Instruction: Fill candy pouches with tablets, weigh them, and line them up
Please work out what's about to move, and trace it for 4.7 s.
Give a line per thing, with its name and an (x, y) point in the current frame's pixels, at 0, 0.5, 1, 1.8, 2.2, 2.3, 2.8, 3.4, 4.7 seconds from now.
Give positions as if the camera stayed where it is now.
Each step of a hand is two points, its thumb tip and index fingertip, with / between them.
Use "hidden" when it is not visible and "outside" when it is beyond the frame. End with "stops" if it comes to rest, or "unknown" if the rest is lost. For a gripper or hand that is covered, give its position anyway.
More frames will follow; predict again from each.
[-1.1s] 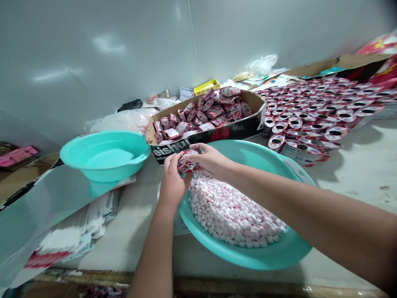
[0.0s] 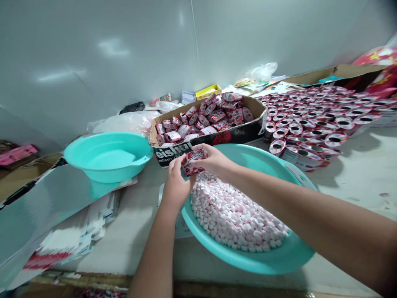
left hand: (193, 173)/(186, 155) (192, 174)/(184, 156) (197, 178)/(185, 156) (192, 173)/(185, 156) (189, 170)/(181, 152) (189, 170)/(181, 151) (188, 171)/(179, 150) (186, 168)/(177, 150) (190, 173)/(181, 151)

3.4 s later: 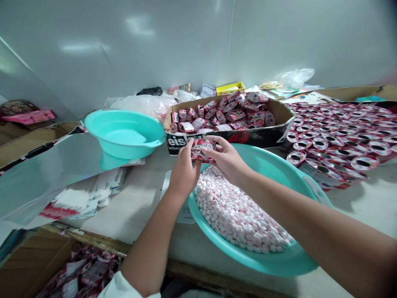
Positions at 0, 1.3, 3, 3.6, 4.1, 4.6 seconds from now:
pink candy pouch: (203, 150) (206, 154) (184, 161) (176, 172) (175, 176) (175, 176)
left hand: (199, 158)/(194, 139) (202, 164)/(198, 141) (187, 164)/(184, 161) (182, 181)/(182, 163) (169, 155)/(165, 144) (158, 148)/(159, 149)
right hand: (201, 148)/(206, 139) (205, 147)/(207, 144) (212, 180)/(209, 173) (218, 188)/(207, 176) (217, 182)/(213, 176) (220, 176)/(219, 179)

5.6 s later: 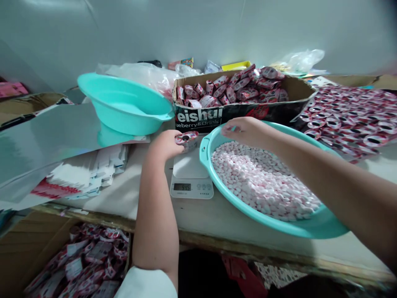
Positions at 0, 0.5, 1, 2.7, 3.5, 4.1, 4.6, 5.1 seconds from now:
pink candy pouch: (187, 140) (229, 130) (225, 119) (185, 144) stops
left hand: (184, 148)/(185, 141) (216, 135)/(226, 123) (218, 139)/(211, 110) (192, 128)/(183, 124) (176, 120)/(176, 129) (184, 125)/(182, 133) (174, 119)/(175, 133) (167, 120)/(171, 133)
right hand: (222, 133)/(223, 136) (225, 115)/(221, 119) (230, 125)/(228, 113) (236, 166)/(227, 154) (236, 154)/(235, 151) (234, 148)/(233, 146) (196, 136)/(199, 134) unknown

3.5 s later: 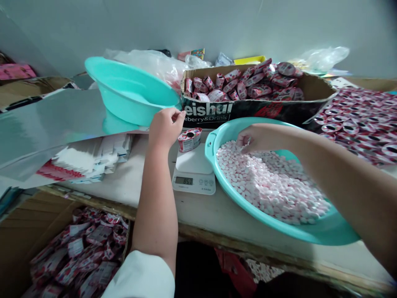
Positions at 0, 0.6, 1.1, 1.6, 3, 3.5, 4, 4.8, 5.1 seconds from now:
left hand: (184, 112)/(182, 121) (191, 118)/(188, 126) (181, 111)/(181, 125) (174, 111)/(177, 125) (162, 180)/(155, 172) unknown
right hand: (242, 151)/(241, 149) (240, 146)/(240, 144) (203, 130)/(206, 128) unknown

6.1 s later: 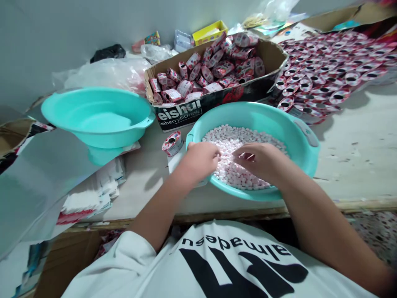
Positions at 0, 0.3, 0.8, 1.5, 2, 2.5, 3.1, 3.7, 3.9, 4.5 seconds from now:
left hand: (218, 157)/(220, 161) (219, 154)/(226, 154) (227, 155)/(226, 150) (163, 130)/(159, 127) (173, 133)/(171, 131) (173, 132)/(171, 130) (161, 134)/(159, 132) (169, 139)/(166, 135) (169, 139)/(166, 133) (164, 144)/(158, 134)
right hand: (236, 157)/(233, 159) (238, 162)/(232, 164) (234, 166)/(231, 164) (236, 168)/(230, 166) (236, 166)/(232, 166) stops

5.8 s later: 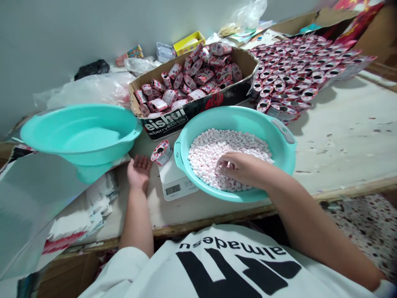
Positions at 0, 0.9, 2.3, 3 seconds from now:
pink candy pouch: (162, 153) (161, 153) (154, 142) (159, 155)
left hand: (131, 157)/(137, 157) (164, 165)/(153, 153) (160, 146)/(151, 137) (138, 159)/(141, 154)

